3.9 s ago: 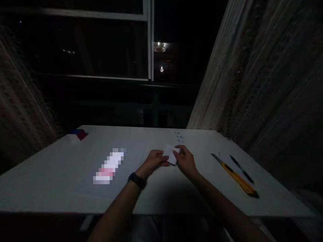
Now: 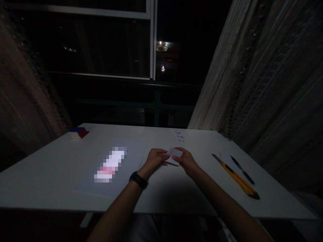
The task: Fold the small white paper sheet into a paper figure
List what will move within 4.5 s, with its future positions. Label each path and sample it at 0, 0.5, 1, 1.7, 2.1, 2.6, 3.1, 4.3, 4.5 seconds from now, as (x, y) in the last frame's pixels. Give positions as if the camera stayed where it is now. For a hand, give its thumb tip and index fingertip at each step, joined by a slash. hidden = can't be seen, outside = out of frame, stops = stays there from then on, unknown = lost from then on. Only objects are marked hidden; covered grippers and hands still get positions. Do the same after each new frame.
right hand: (173, 157)/(175, 150) (174, 158)/(174, 150) (178, 156)/(177, 147) (179, 149)/(177, 148) (174, 157)/(175, 147) (174, 157)/(175, 151) stops

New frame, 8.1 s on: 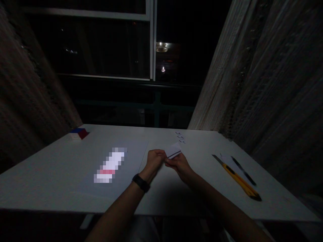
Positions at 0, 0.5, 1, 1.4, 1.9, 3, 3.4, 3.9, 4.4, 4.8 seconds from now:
right hand: (166, 161)/(170, 153) (167, 160)/(171, 153) (171, 158)/(174, 151) (174, 156)/(177, 149) (176, 156)/(176, 148) (174, 155)/(176, 149) (174, 158)/(175, 148) (171, 162)/(172, 154) stops

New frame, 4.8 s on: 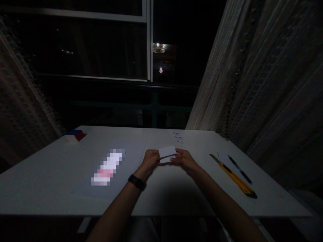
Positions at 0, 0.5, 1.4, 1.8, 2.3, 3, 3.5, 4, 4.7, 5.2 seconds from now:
small white paper sheet: (167, 154) (167, 154) (170, 152) (170, 153) (171, 157) (171, 156) (169, 157) (170, 161) (169, 161) (171, 151)
left hand: (165, 157)/(166, 155) (163, 158)/(165, 156) (167, 154)/(168, 153) (167, 154)/(169, 152) (171, 157)/(170, 157) (169, 156)/(168, 152) (168, 156)/(166, 155) (168, 158)/(167, 159) (167, 156)/(165, 159) (170, 150)/(167, 150)
right hand: (171, 161)/(169, 152) (169, 161)/(171, 151) (166, 161)/(170, 148) (164, 160)/(167, 152) (174, 155)/(173, 148) (175, 157)/(173, 152) (175, 153)/(171, 153) (170, 157)/(173, 160) (171, 156)/(175, 160) (172, 152)/(176, 149)

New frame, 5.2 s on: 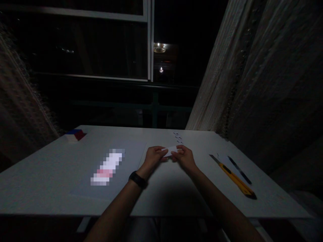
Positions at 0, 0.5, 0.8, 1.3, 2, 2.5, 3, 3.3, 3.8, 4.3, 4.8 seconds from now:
small white paper sheet: (171, 151) (169, 153) (170, 153) (169, 150) (167, 155) (168, 154) (168, 155) (168, 155) (167, 153) (168, 156) (169, 159)
left hand: (170, 151)/(167, 150) (172, 158)/(167, 154) (169, 156)/(166, 150) (164, 147)/(166, 149) (163, 152)/(162, 150) (168, 158)/(163, 150) (161, 158)/(163, 151) (163, 156)/(165, 159) (162, 146)/(165, 154) (167, 156)/(162, 148) (168, 157)/(169, 150)
right hand: (172, 153)/(175, 149) (170, 156)/(174, 149) (171, 156)/(173, 148) (169, 155)/(170, 149) (169, 155)/(168, 157) (167, 162)/(168, 146) (173, 154)/(171, 143) (173, 154)/(169, 145) (175, 154)/(171, 145) (173, 157)/(173, 145) (175, 151)/(172, 149)

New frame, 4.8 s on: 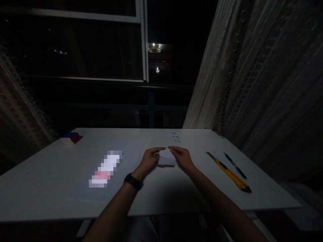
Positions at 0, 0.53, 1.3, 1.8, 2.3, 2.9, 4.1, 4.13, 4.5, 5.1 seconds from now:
small white paper sheet: (166, 158) (161, 154) (166, 161) (166, 159) (164, 161) (166, 161) (166, 155) (166, 155) (164, 156) (170, 160)
left hand: (165, 156)/(165, 149) (159, 148)/(159, 150) (166, 153)/(165, 152) (166, 157)/(166, 156) (161, 157)/(164, 153) (165, 157)/(165, 155) (163, 151)/(164, 156) (163, 151)/(164, 156) (161, 148)/(162, 152) (164, 153)/(164, 156)
right hand: (171, 150)/(168, 148) (166, 163)/(166, 147) (168, 152)/(169, 157) (171, 155)/(171, 155) (177, 155)/(174, 153) (173, 152)/(171, 150) (166, 156)/(163, 155) (165, 156)/(162, 155) (165, 167)/(163, 161) (169, 159)/(170, 162)

